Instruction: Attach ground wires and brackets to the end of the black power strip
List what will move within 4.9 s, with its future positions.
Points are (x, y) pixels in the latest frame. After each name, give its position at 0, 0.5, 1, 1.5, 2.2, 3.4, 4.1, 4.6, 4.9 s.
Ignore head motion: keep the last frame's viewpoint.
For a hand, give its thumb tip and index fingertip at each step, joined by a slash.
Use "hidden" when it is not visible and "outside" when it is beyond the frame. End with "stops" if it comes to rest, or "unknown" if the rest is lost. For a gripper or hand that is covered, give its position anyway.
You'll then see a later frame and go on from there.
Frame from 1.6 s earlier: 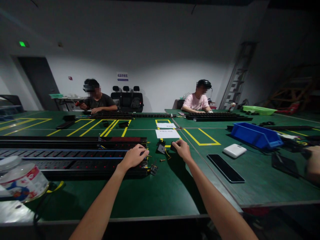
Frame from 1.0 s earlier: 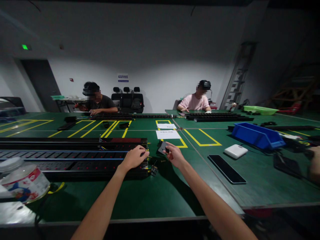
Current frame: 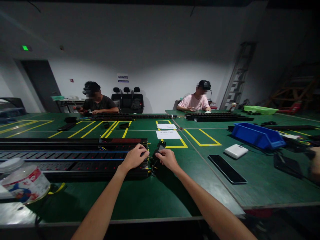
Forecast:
right hand: (156, 154)/(158, 159) (153, 154)/(154, 159) (155, 150)/(153, 158) (155, 150)/(153, 157) (155, 150)/(152, 155) (154, 152)/(150, 154) stops

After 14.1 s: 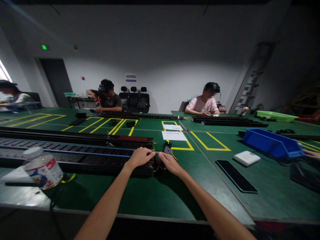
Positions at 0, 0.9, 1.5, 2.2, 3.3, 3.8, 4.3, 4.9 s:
right hand: (159, 153)/(154, 154) (159, 153)/(154, 154) (159, 152)/(154, 153) (174, 146)/(174, 152) (165, 161)/(165, 160) (166, 160)/(169, 162) (165, 160)/(170, 164) (165, 160)/(170, 164)

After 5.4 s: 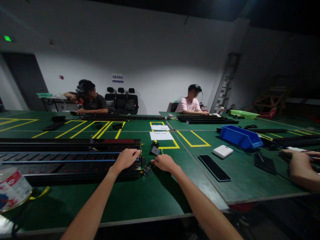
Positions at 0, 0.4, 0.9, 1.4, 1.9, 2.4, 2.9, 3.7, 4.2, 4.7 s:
left hand: (140, 151)/(137, 159) (140, 151)/(138, 159) (139, 150)/(137, 159) (139, 147)/(137, 154) (150, 157)/(150, 156) (136, 142)/(135, 145) (127, 141)/(127, 144) stops
right hand: (152, 161)/(158, 165) (152, 163)/(156, 164) (156, 163)/(154, 162) (152, 154)/(150, 151) (147, 154)/(151, 150) (155, 149)/(157, 151) (153, 152)/(155, 153) stops

